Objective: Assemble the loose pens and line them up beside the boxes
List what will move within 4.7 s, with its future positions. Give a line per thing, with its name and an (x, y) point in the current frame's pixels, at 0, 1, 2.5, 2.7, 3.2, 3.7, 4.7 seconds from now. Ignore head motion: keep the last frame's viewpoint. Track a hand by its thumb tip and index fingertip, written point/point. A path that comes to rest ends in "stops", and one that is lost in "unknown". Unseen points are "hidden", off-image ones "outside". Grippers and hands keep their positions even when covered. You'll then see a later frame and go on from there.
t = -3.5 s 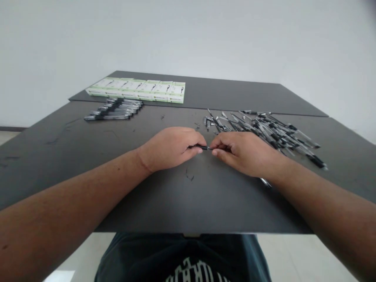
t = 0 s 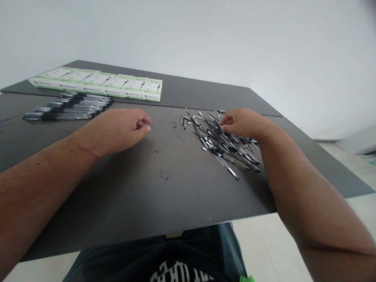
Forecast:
left hand: (148, 128)/(148, 124) (149, 133)/(150, 126) (153, 135)/(152, 129) stops
right hand: (223, 129)/(221, 127) (217, 136)/(215, 130) (219, 137)/(218, 138) (220, 138)/(215, 138) (219, 139)/(217, 139) (220, 135)/(217, 138) (220, 133)/(219, 135)

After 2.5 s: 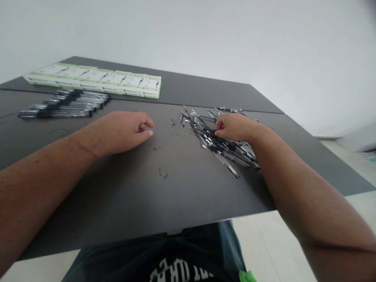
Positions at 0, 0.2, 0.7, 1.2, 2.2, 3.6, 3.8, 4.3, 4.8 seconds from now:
pen barrel with black grip: hidden hidden hidden (217, 129) (221, 124) (198, 142) (201, 136) (202, 130) (203, 133)
thin ink refill: hidden hidden hidden hidden hidden (178, 142) (176, 138) (170, 124) (172, 126)
left hand: (151, 133)/(151, 127) (150, 133)/(150, 128) (149, 134)/(150, 128) (151, 134)/(151, 128) (150, 134)/(151, 129) (161, 141)/(159, 143) (157, 136)/(154, 138) (148, 120)/(143, 124) (148, 121)/(144, 126)
right hand: (219, 134)/(217, 135) (219, 136)/(215, 136) (219, 136)/(217, 136) (219, 133)/(217, 136) (220, 130)/(219, 132) (193, 146)/(190, 145) (196, 141)/(192, 140) (204, 131)/(196, 133) (203, 135)/(198, 134)

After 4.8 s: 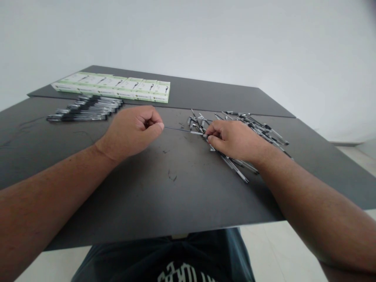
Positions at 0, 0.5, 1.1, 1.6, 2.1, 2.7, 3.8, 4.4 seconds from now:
pen barrel with black grip: (211, 137) (212, 136) (212, 136) (212, 135) (213, 135) (213, 136) (211, 135) (218, 122)
thin ink refill: (182, 130) (181, 130) (181, 130) (181, 129) (181, 130) (181, 130) (180, 127) (180, 120)
left hand: (160, 125)/(156, 130) (159, 126)/(155, 130) (159, 125)/(155, 130) (159, 125)/(155, 129) (160, 126)/(155, 129) (160, 127)/(155, 130) (158, 121)/(154, 127) (154, 117)/(153, 122)
right hand: (212, 139)/(206, 138) (210, 138)/(204, 137) (211, 138)/(205, 137) (211, 138)/(205, 137) (211, 138)/(205, 137) (211, 138)/(205, 138) (209, 137)/(202, 136) (213, 124)/(205, 124)

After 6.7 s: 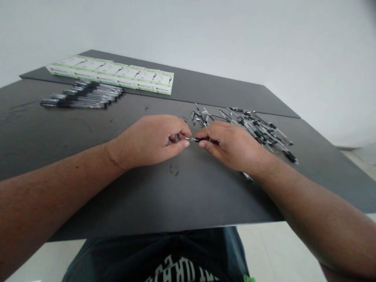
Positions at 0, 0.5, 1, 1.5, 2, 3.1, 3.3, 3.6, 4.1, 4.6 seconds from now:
left hand: (185, 142)/(187, 140) (181, 140)/(181, 143) (178, 141)/(179, 143) (179, 142)/(178, 144) (179, 142)/(178, 144) (179, 144)/(178, 146) stops
right hand: (201, 143)/(193, 141) (204, 147)/(197, 143) (201, 148)/(197, 142) (200, 146)/(198, 147) (199, 147)/(195, 145) (199, 148)/(197, 146) (198, 150)/(194, 147) (198, 147)/(194, 148) (199, 149)/(197, 146) (198, 148)/(194, 150)

